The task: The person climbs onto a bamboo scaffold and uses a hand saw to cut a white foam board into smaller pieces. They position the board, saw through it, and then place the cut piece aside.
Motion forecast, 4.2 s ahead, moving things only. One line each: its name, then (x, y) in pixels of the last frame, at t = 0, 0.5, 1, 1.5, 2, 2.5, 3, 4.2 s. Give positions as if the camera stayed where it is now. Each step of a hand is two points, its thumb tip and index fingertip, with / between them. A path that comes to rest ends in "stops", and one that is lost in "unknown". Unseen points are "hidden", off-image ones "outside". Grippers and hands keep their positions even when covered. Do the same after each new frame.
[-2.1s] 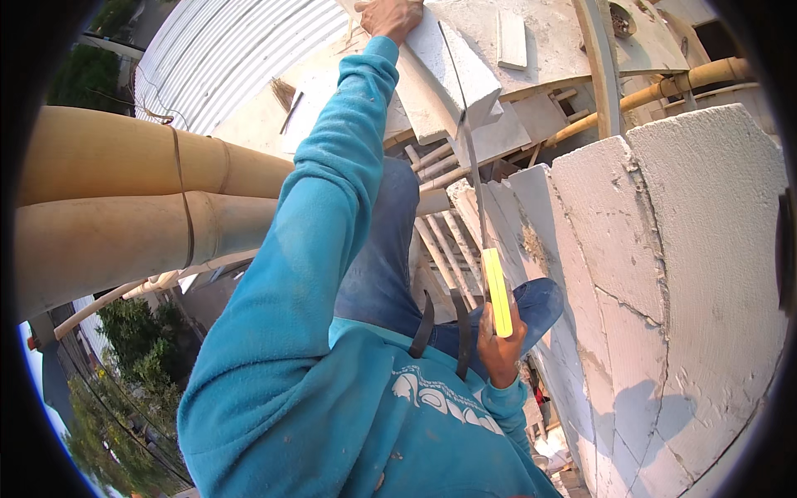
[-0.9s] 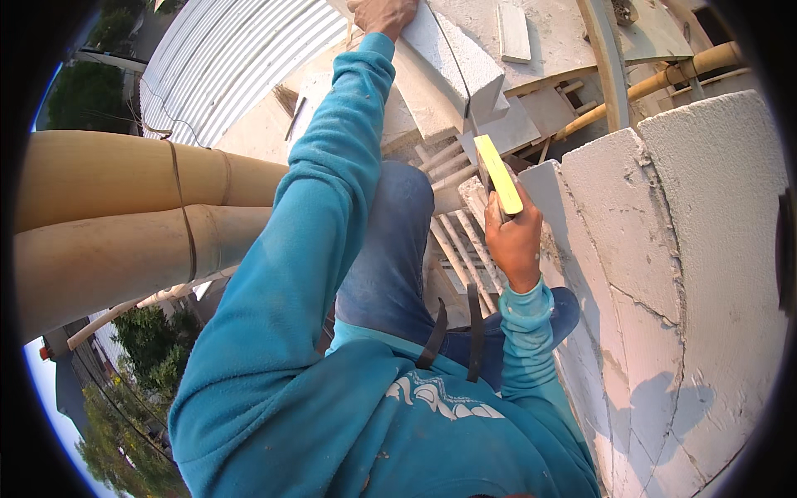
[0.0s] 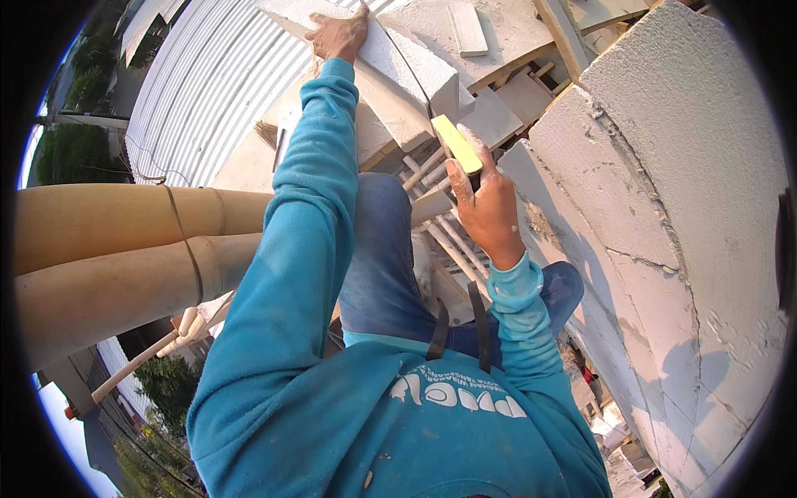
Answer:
hand saw with yellow handle: (448, 133) (457, 144) (459, 160) (458, 159) (466, 199) (459, 172) (462, 162) (474, 239)
left hand: (365, 10)/(306, 20) (369, 11)/(312, 17) (363, 14)/(323, 21) (356, 15)/(338, 22) (354, 18)/(341, 20) (352, 13)/(338, 20) (350, 13)/(333, 21) (344, 12)/(304, 20)
right hand: (447, 165)/(465, 136) (465, 189)/(477, 156) (472, 211)/(486, 175) (467, 212)/(480, 176) (475, 251)/(488, 218) (472, 228)/(483, 197) (473, 211)/(484, 179) (476, 287)/(489, 258)

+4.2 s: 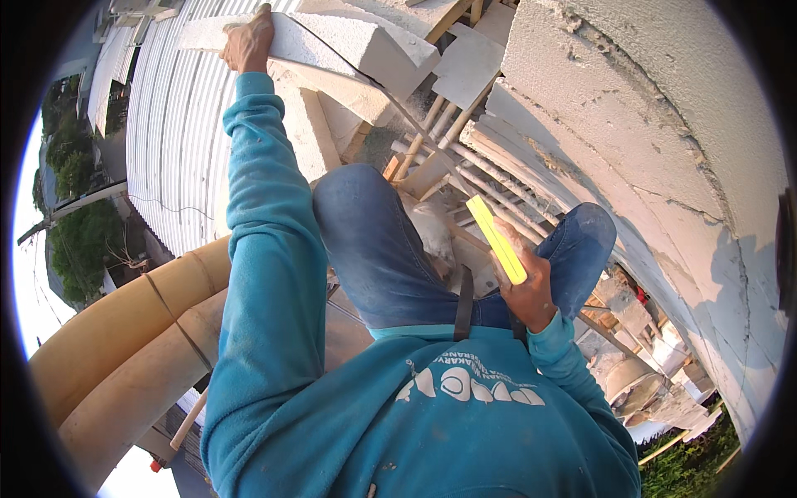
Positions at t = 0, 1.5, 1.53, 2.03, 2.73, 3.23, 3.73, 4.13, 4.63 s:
hand saw with yellow handle: (478, 208) (488, 225) (488, 219) (477, 202) (423, 104) (426, 111) (429, 110) (461, 158) (469, 164)
right hand: (493, 261)/(499, 227) (500, 270)/(510, 226) (499, 258)/(509, 214) (497, 246)/(502, 204) (442, 140)/(443, 104) (445, 146)/(446, 109) (453, 155)/(457, 121) (484, 206)/(486, 171) (496, 213)/(497, 182)

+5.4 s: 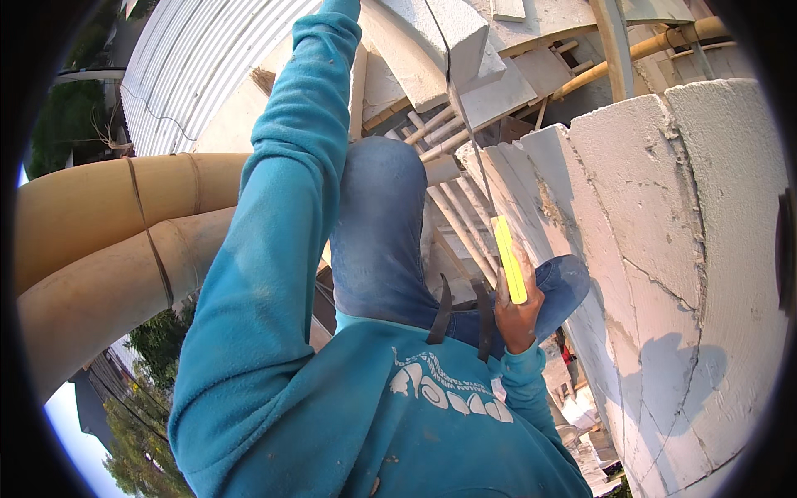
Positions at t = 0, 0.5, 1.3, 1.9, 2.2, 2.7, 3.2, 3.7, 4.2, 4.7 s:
hand saw with yellow handle: (501, 227) (470, 118) (488, 222) (460, 184) (448, 194) (424, 186) (418, 190) (450, 191) (476, 182) (471, 127)
right hand: (501, 260)/(513, 234) (465, 145)/(488, 113) (484, 269)/(507, 237) (459, 233)/(480, 197) (443, 250)/(462, 216) (416, 257)/(432, 220) (412, 263)/(427, 223) (447, 249)/(467, 214) (476, 242)/(490, 215) (472, 158)/(485, 127)

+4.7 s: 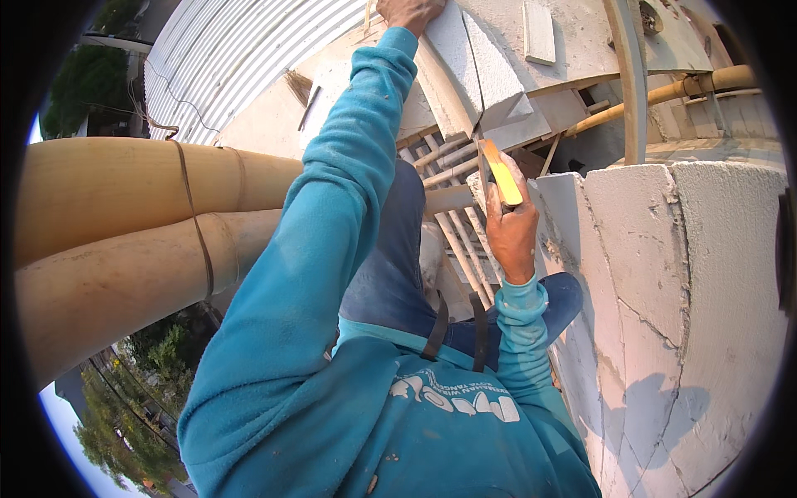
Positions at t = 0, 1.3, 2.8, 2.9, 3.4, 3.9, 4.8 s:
hand saw with yellow handle: (493, 157) (501, 263) (493, 242) (489, 167) (488, 173) (487, 164) (494, 224)
right hand: (491, 186)/(506, 158) (497, 290)/(509, 264) (491, 271)/(505, 239) (491, 218)/(505, 186) (490, 220)/(502, 195) (488, 207)/(501, 181) (497, 259)/(510, 228)

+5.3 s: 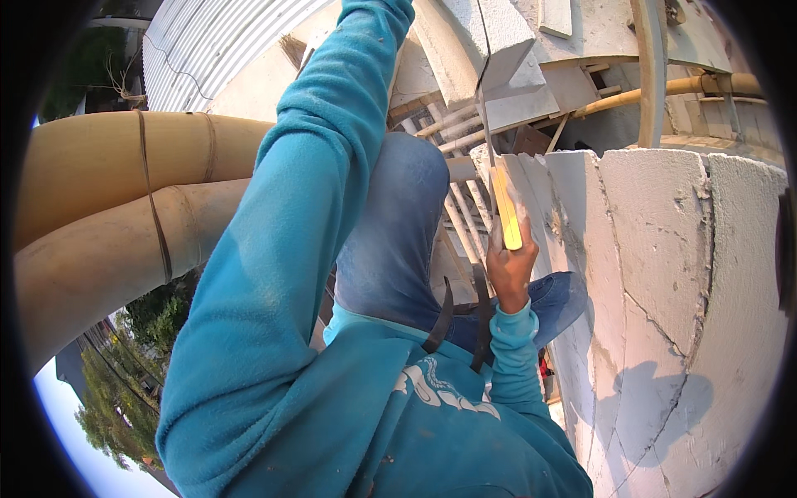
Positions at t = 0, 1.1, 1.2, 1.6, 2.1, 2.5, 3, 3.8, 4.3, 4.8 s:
hand saw with yellow handle: (498, 179) (472, 134) (494, 166) (485, 138) (484, 134) (479, 152) (480, 140) (487, 197) (484, 209) (485, 194)
right hand: (496, 221)/(513, 193) (466, 183)/(486, 156) (477, 222)/(496, 192) (478, 171)/(498, 139) (464, 173)/(497, 145) (460, 204)/(480, 188) (468, 186)/(482, 175) (485, 232)/(494, 215) (481, 244)/(497, 222) (479, 228)/(490, 210)

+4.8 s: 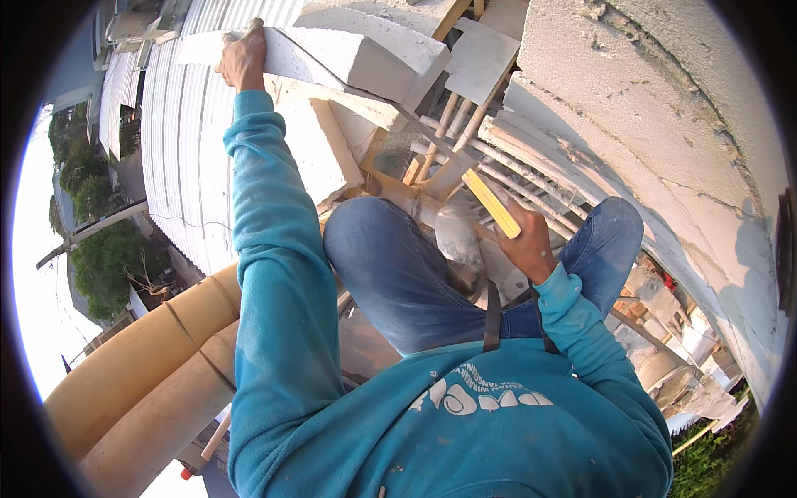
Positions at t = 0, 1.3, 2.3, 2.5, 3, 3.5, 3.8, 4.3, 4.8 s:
hand saw with yellow handle: (473, 179) (445, 154) (464, 180) (479, 192) (483, 196) (486, 198) (450, 156) (457, 166) (445, 141)
left hand: (261, 18)/(227, 36) (295, 19)/(277, 16) (291, 29)/(288, 30) (299, 26)/(296, 26) (300, 23)/(289, 26) (295, 21)/(293, 21) (296, 20)/(300, 11) (299, 16)/(295, 11) (304, 2)/(279, 13)
right hand: (489, 212)/(488, 190) (473, 204)/(473, 181) (487, 218)/(483, 186) (498, 224)/(494, 193) (504, 232)/(498, 198) (507, 232)/(503, 206) (482, 202)/(479, 176) (484, 210)/(483, 188) (467, 171)/(461, 144)

